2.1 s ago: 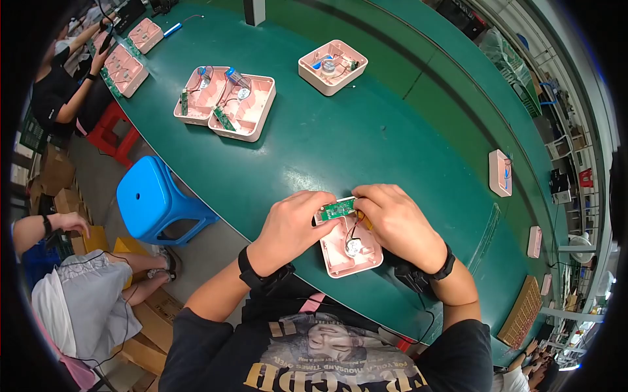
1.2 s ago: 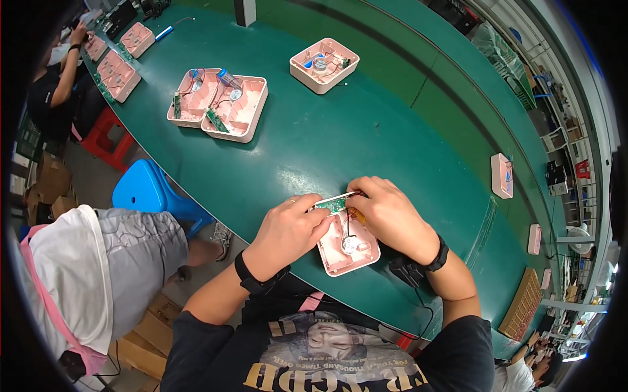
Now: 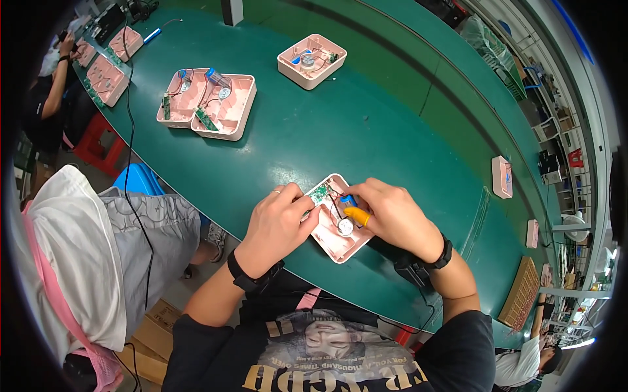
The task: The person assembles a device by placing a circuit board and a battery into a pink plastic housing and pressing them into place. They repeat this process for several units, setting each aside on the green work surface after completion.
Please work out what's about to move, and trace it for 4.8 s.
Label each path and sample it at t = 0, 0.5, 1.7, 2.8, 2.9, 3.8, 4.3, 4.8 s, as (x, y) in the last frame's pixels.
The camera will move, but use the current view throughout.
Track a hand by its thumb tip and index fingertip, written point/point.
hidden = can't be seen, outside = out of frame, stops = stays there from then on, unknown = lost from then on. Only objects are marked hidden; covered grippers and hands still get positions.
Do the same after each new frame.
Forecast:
pink plastic housing: (338, 219) (334, 220) (477, 136) (489, 144) stops
pink plastic housing: (225, 106) (225, 106) (314, 193) (322, 218) (327, 217) (332, 212) (336, 213) (340, 215)
green circuit board: (205, 120) (205, 120) (285, 192) (317, 196) (321, 194) (323, 184) (325, 184) (331, 185)
blue cylindrical battery: (218, 78) (218, 78) (333, 165) hidden hidden (370, 157) stops
left hand: (314, 210)/(306, 210) (315, 210)/(306, 210) (295, 227)/(296, 213) (314, 188)/(315, 167) (321, 187)/(322, 165) (319, 202)/(317, 173) (315, 203)/(313, 193) (316, 206)/(317, 197)
right hand: (355, 212)/(350, 193) (351, 207)/(344, 191) (441, 126)/(455, 115) (344, 194)/(328, 184) (348, 194)/(334, 184) (344, 194)/(342, 184) (342, 200)/(340, 191) (350, 206)/(348, 195)

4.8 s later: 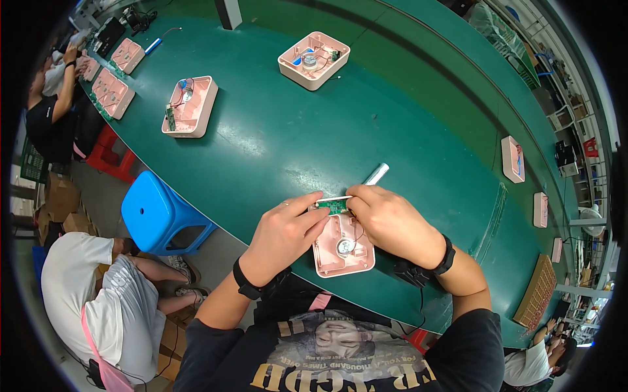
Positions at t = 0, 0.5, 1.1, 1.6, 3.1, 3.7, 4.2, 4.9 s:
pink plastic housing: (342, 238) (349, 234) (350, 232) (335, 221) (328, 249) (313, 258) (357, 237) (399, 214)
green circuit board: (333, 207) (334, 206) (338, 202) (328, 201) (325, 205) (326, 205) (345, 194) (369, 181)
blue cylindrical battery: (376, 175) (376, 175) (376, 175) (368, 183) (374, 184) (376, 190) (347, 224) (405, 198)
left hand: (323, 220)/(324, 212) (324, 219)/(325, 211) (327, 217)/(328, 212) (319, 219)/(316, 214) stops
right hand: (359, 220)/(357, 208) (360, 217)/(358, 209) (361, 212)/(357, 203) (379, 194)/(365, 181) (359, 241)/(343, 224) (376, 201)/(369, 182) (358, 222)/(349, 205) (383, 228)/(410, 181)

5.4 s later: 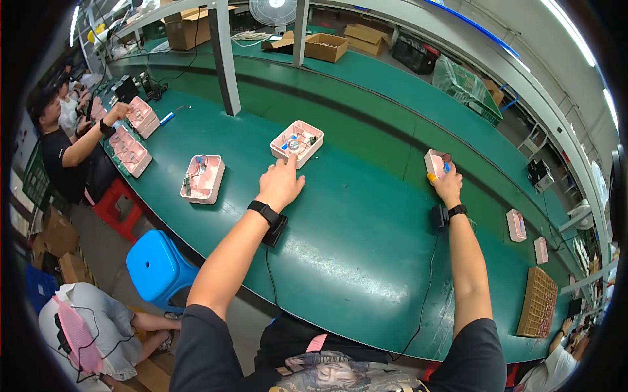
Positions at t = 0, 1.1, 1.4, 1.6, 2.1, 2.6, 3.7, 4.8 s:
pink plastic housing: (438, 165) (427, 182) stops
pink plastic housing: (297, 143) (315, 254) (323, 256) (324, 256) (318, 258) (317, 253) (323, 261) (329, 260)
green circuit board: (312, 140) (333, 261) (342, 252) (343, 250) (331, 247) (325, 243) (334, 234) (334, 235)
blue cylindrical battery: (446, 168) (427, 182) (427, 182) (427, 182) (427, 182) (427, 182) hidden hidden
blue cylindrical battery: (289, 142) (308, 247) (311, 259) (311, 262) (306, 267) (307, 259) (311, 261) (320, 262)
left hand: (300, 181)/(292, 161) (308, 293)/(303, 284) (306, 275)/(310, 262) (317, 254)/(322, 244) (321, 257)/(318, 252) (319, 257)/(318, 234) (322, 272)/(321, 240) (325, 269)/(323, 251)
right hand: (429, 175)/(452, 160) (344, 271)/(337, 259) (346, 253)/(338, 242) (351, 265)/(344, 252) (345, 272)/(336, 257) (343, 265)/(338, 254) (352, 249)/(355, 242) (346, 252)/(353, 244)

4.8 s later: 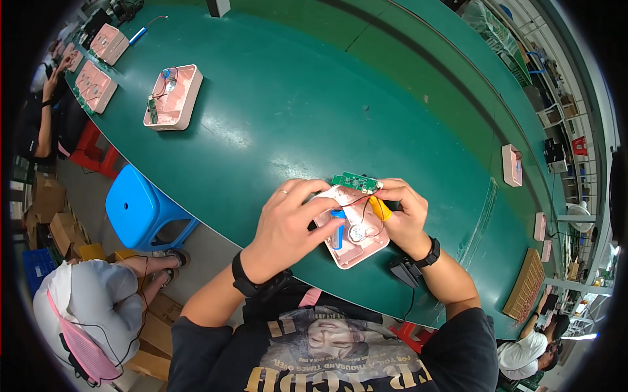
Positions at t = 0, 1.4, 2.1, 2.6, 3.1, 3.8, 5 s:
green circuit board: (355, 182) (341, 198) (343, 213) (342, 214) (344, 214) (342, 213) (322, 207)
blue cylindrical battery: (338, 228) (345, 143) (345, 143) (345, 143) (345, 143) (345, 143) (374, 168)
left hand: (337, 225)/(337, 200) (321, 211)/(321, 176) (330, 227)/(331, 202) (330, 226)/(330, 205) (331, 226)/(330, 219) (330, 226)/(331, 218) (319, 219)/(317, 213)
right hand: (365, 201)/(375, 194) (361, 208)/(363, 196) (364, 225)/(363, 213) (366, 225)/(365, 214) (368, 227)/(363, 216) (368, 226)/(361, 216) (375, 186)/(360, 166)

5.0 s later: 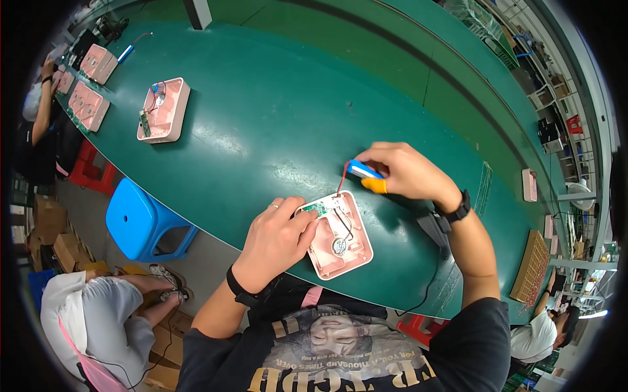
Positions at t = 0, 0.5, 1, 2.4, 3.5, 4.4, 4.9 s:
pink plastic housing: (335, 235) (339, 234) (339, 235) (434, 117) (484, 121) stops
pink plastic housing: (164, 111) (164, 111) (164, 111) (158, 110) (301, 191) (301, 202) (303, 187)
green circuit board: (144, 124) (144, 124) (144, 124) hidden (274, 172) (292, 165) (301, 152)
blue cylindrical battery: (365, 171) (365, 224) (358, 234) (450, 120) (492, 122) stops
blue cylindrical battery: (156, 88) (156, 88) (156, 88) (148, 93) (335, 182) (331, 137) (331, 137)
left hand: (313, 222)/(310, 216) (317, 223)/(316, 216) (318, 222)/(317, 216) (171, 128)/(135, 110) (263, 199)/(254, 197) (284, 175)/(280, 159) (288, 202)/(269, 159)
right hand: (366, 185)/(350, 165) (361, 236)/(354, 210) (360, 227)/(352, 209) (427, 144)/(447, 116) (342, 198)/(327, 174) (330, 167)/(314, 152) (327, 168)/(326, 157)

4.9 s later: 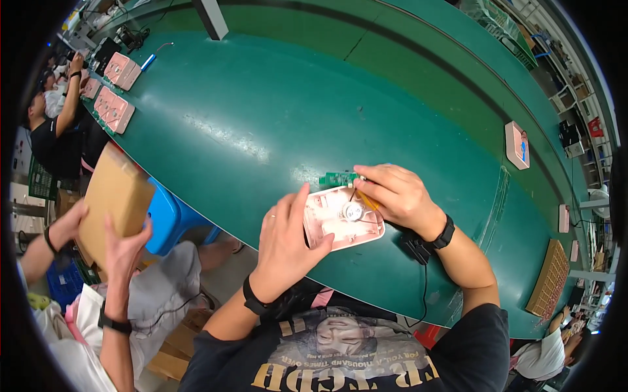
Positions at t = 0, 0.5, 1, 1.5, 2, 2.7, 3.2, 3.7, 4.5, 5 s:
pink plastic housing: (342, 218) (337, 218) (336, 224) (337, 220) (331, 214) (328, 199) (324, 197) (292, 212) (275, 214) (256, 179)
green circuit board: (339, 179) (330, 183) (330, 196) (326, 192) (320, 189) (315, 176) (314, 173) (285, 188) (266, 192) (257, 162)
blue cylindrical battery: (369, 166) (369, 166) (369, 166) (369, 166) (344, 164) (344, 195) (336, 191) (304, 210) (283, 210) (267, 176)
left hand: (321, 225)/(305, 182) (322, 214)/(310, 166) (326, 211)/(324, 185) (321, 209)/(323, 201) (317, 205)/(319, 197) (308, 196)/(307, 191) (309, 196)/(308, 190) (286, 206)/(284, 202) (270, 209)/(267, 206) (262, 182)/(259, 180)
right hand: (361, 193)/(361, 183) (356, 192)/(353, 182) (357, 209)/(352, 200) (353, 205)/(346, 194) (353, 193)/(342, 179) (354, 197)/(342, 180) (349, 204)/(338, 184) (328, 224)/(316, 201) (312, 205)/(300, 187) (288, 168)/(286, 165)

